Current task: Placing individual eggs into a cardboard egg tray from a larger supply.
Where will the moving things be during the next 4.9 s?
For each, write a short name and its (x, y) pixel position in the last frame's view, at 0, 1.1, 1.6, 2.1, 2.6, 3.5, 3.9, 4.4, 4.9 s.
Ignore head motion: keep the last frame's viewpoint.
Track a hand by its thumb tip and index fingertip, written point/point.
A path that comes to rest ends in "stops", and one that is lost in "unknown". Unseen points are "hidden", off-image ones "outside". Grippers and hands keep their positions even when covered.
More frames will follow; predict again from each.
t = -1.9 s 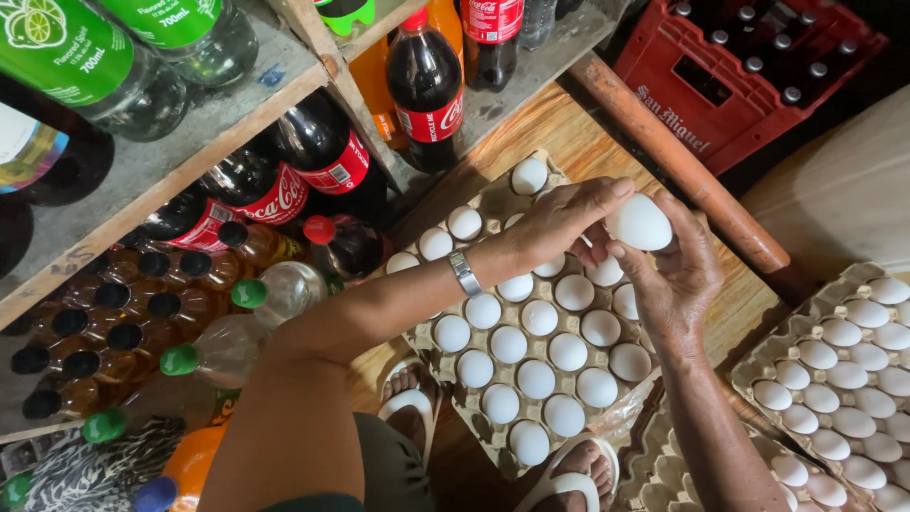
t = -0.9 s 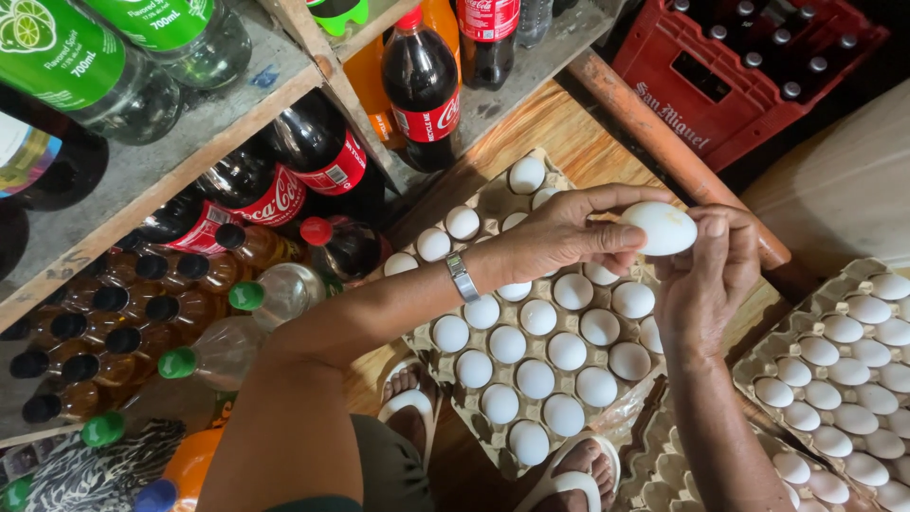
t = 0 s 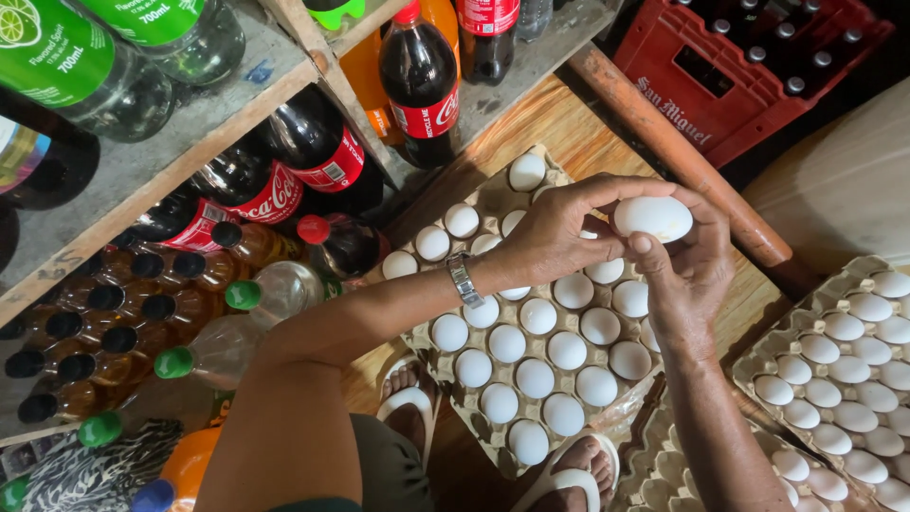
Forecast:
white egg: (653, 219) (651, 220) (646, 217) (647, 216) (650, 217) (631, 200) (511, 181) (498, 198) (495, 198)
left hand: (649, 248)/(667, 179) (647, 250)/(661, 181) (643, 246)/(655, 179) (643, 247)/(655, 179) (643, 246)/(653, 181) (626, 234)/(637, 167) (517, 198)/(527, 158) (496, 206)/(510, 190) (500, 214)/(505, 184)
right hand: (642, 233)/(680, 188) (711, 233)/(680, 189) (681, 231)/(670, 189) (664, 239)/(669, 187) (660, 246)/(672, 187) (652, 238)/(667, 186) (643, 234)/(649, 194) (630, 233)/(636, 199) (626, 233)/(631, 200)

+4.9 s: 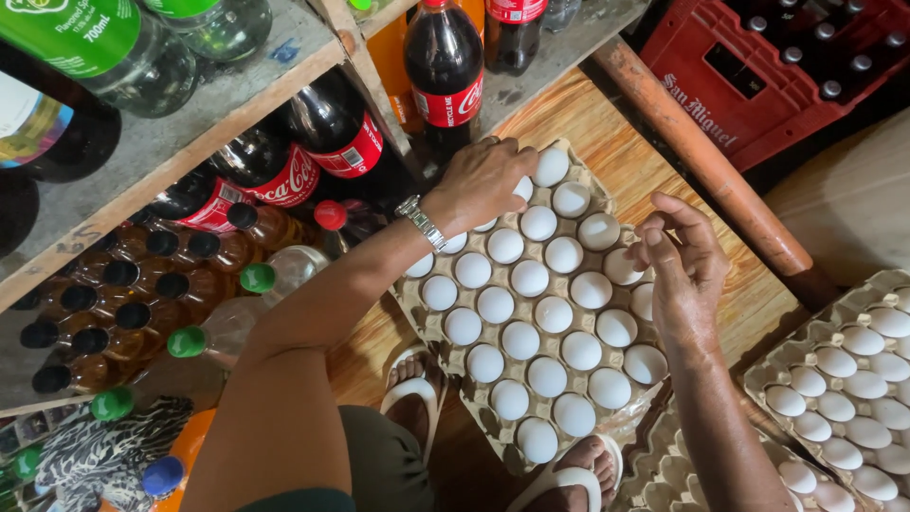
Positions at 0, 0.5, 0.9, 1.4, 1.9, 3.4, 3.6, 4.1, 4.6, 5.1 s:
white egg: (483, 223) (483, 223) (483, 223) (483, 223) (483, 223) (605, 210) (642, 219) (654, 223) (663, 222) (662, 229)
left hand: (521, 205)/(527, 176) (520, 203)/(524, 177) (527, 194)/(527, 171) (548, 178)/(564, 152) (548, 181)/(555, 158) (590, 235)/(614, 180) (628, 239)/(654, 185) (672, 257)/(672, 178) (639, 187)/(669, 178) (644, 199)/(668, 182)
right hand: (653, 231)/(661, 198) (645, 231)/(652, 200) (643, 231)/(648, 203) (623, 239)/(620, 219) (623, 238)/(619, 221) (608, 246)/(636, 184) (625, 249)/(669, 186) (631, 239)/(677, 196) (636, 243)/(688, 191) (642, 249)/(693, 198)

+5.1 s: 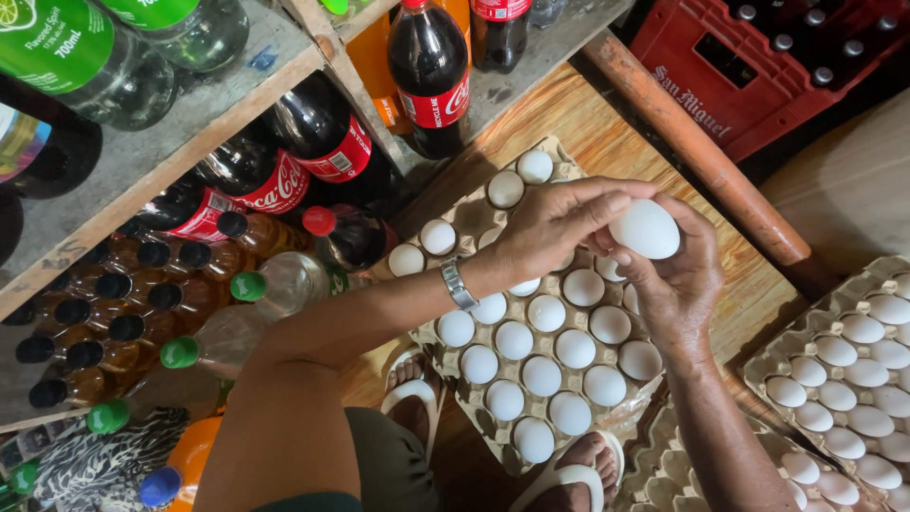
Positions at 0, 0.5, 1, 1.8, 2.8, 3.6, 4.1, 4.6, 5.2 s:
white egg: (644, 229) (643, 226) (649, 230) (633, 218) (482, 190) (475, 215) (472, 218) hidden hidden
left hand: (625, 199)/(650, 181) (638, 219)/(653, 186) (641, 233)/(659, 188) (632, 220)/(641, 182) (487, 210)/(499, 176) (454, 213)/(485, 209) (447, 209)/(475, 216) (465, 237)/(478, 249) (485, 259)/(498, 236)
right hand: (628, 249)/(679, 195) (646, 248)/(666, 197) (668, 253)/(673, 205) (636, 232)/(668, 202) (651, 223)/(652, 204) (623, 222)/(627, 205) (621, 223)/(624, 207) (618, 224)/(622, 205) (585, 243)/(587, 221)

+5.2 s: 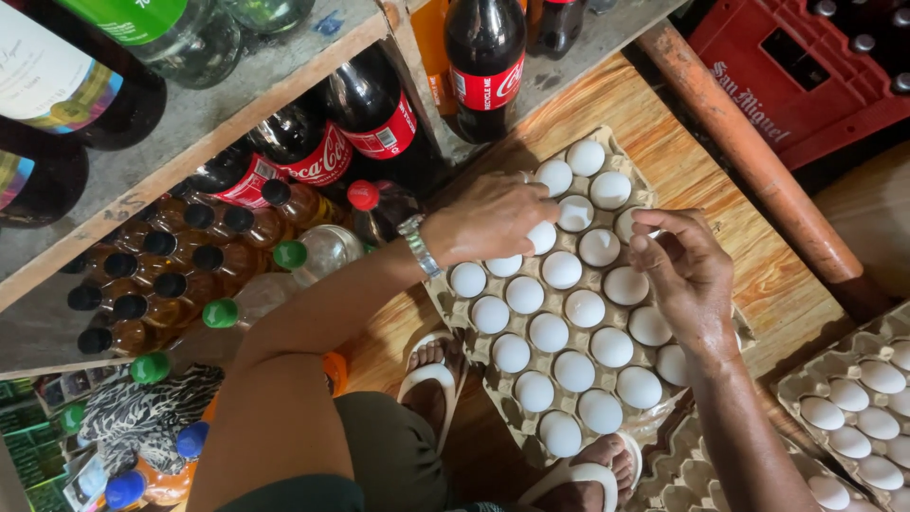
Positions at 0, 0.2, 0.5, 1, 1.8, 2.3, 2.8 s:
white egg: (539, 236) (570, 219) (628, 225) (648, 231) (647, 231) (658, 232) (667, 228)
left hand: (528, 247)/(543, 225) (553, 238)/(573, 202) (613, 237)/(632, 188) (660, 261)/(666, 192) (671, 266)/(674, 189) (651, 196)/(672, 184) (671, 255)/(670, 180)
right hand: (638, 239)/(642, 216) (624, 247)/(634, 207) (617, 249)/(650, 189) (627, 250)/(664, 200) (628, 243)/(663, 193) (629, 252)/(676, 196) (642, 240)/(693, 188)

